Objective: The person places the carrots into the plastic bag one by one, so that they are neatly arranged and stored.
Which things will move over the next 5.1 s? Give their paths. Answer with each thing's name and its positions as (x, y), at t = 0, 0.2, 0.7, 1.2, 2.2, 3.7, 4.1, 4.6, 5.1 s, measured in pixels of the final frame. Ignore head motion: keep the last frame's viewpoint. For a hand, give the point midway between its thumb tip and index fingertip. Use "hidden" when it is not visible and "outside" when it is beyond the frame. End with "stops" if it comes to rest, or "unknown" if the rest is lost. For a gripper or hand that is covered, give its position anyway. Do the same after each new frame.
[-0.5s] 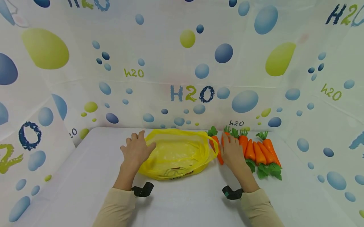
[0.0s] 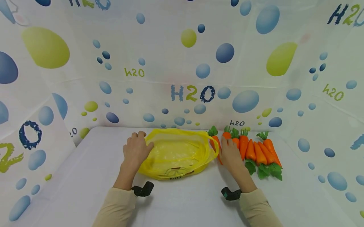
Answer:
orange carrot with broad leaves: (216, 147) (216, 147) (216, 147) (213, 145) (216, 137) (192, 122) (180, 125) (176, 135) (175, 142)
right hand: (217, 143) (216, 145) (215, 152) (213, 156) (216, 148) (196, 130) (186, 131) (183, 137) (181, 143)

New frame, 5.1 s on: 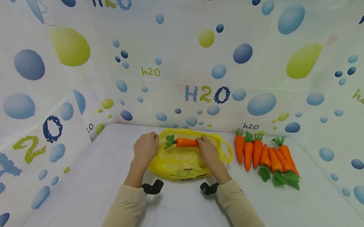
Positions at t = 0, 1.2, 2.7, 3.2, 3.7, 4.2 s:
right hand: (192, 144) (191, 141) (220, 129) (227, 133) (232, 140) (235, 142)

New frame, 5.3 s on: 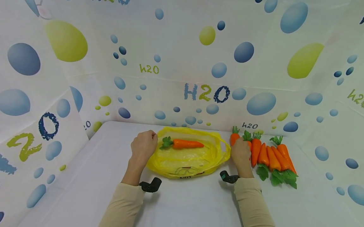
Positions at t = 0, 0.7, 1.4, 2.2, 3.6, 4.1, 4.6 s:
orange carrot with thin green stalks: (235, 141) (234, 141) (235, 135) (232, 125) (206, 125) (196, 134) (188, 141)
right hand: (233, 145) (232, 147) (231, 142) (231, 130) (206, 127) (197, 135) (190, 141)

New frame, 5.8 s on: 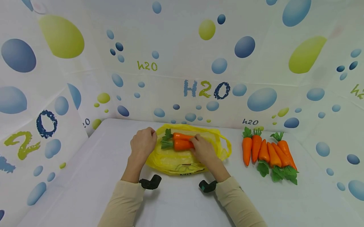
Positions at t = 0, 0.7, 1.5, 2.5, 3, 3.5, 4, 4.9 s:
orange carrot with broad leaves: (247, 150) (247, 150) (247, 150) (247, 150) (247, 150) hidden hidden (243, 140)
right hand: (186, 146) (186, 144) (196, 132) (221, 125) (228, 127) (234, 131) (239, 138) (241, 142)

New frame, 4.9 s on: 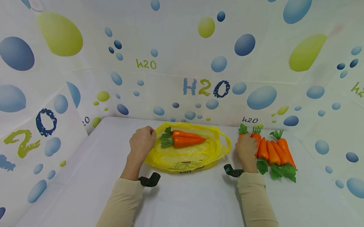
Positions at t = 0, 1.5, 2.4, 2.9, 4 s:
orange carrot with broad leaves: (242, 139) (240, 135) (239, 128) (238, 124) (227, 118)
right hand: (240, 140) (237, 137) (237, 130) (236, 126) (225, 120)

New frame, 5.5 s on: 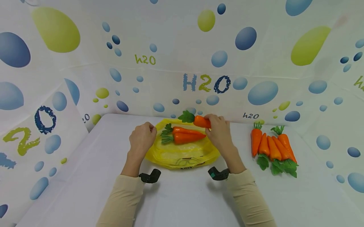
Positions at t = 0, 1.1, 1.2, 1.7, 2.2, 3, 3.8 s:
orange carrot with broad leaves: (203, 122) (187, 134) (187, 135) (186, 140) (184, 144) stops
right hand: (201, 123) (189, 133) (188, 134) (186, 139) (183, 144) (180, 147) (183, 140)

